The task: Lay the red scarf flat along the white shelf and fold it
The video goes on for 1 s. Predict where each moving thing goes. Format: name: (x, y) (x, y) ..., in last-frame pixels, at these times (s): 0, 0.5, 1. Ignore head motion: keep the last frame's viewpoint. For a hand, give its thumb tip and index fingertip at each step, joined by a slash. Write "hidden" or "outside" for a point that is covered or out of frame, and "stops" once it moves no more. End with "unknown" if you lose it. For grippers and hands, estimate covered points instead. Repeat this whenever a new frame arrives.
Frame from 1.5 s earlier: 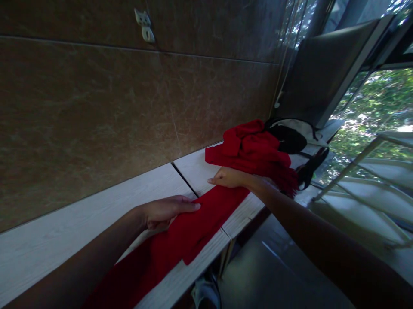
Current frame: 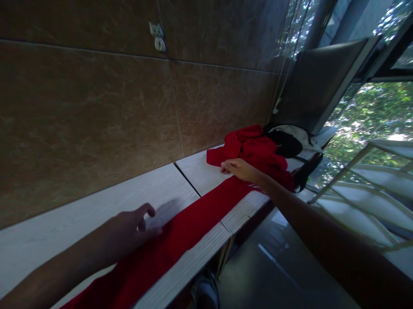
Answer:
left hand: (168, 227)/(158, 221) (220, 225)/(215, 203) (213, 228)/(213, 205)
right hand: (220, 165)/(221, 174) (219, 186)/(212, 181) (213, 191)/(204, 185)

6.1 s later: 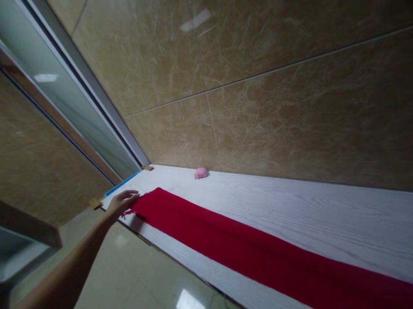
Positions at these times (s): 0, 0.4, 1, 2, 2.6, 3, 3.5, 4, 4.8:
red fringed scarf: (265, 256) (265, 256) (259, 249) (264, 256) (267, 252) (270, 244) (269, 244) (273, 248) (278, 244)
left hand: (141, 197)/(138, 196) (186, 212)/(185, 211) (239, 272)/(246, 272) (231, 241)/(234, 240) (223, 208)/(216, 210) (226, 199)/(224, 198) (179, 217)/(179, 211) (159, 215)/(161, 206) (246, 268)/(252, 265)

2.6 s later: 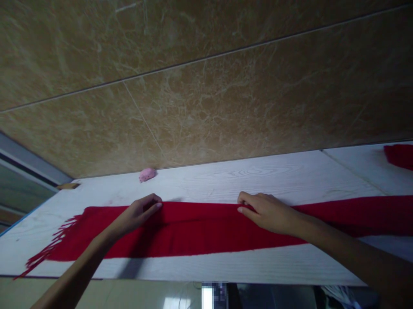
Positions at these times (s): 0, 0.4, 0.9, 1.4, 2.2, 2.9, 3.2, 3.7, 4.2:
red fringed scarf: (216, 227) (220, 219) (218, 219) (222, 221) (224, 216) (219, 219) (217, 219) (218, 220) (219, 224)
left hand: (164, 205)/(161, 209) (172, 195)/(172, 194) (118, 232)/(119, 226) (90, 241)/(95, 228) (190, 249)/(194, 244) (180, 249)/(184, 248) (174, 249)/(177, 249) (150, 240)/(161, 232) (149, 248)/(160, 239)
right hand: (240, 209)/(240, 210) (245, 190)/(239, 189) (237, 237)/(241, 240) (253, 236)/(249, 236) (228, 249)/(226, 251) (230, 240)/(229, 245) (233, 241)/(229, 246) (227, 239)/(229, 248) (232, 250)/(231, 255)

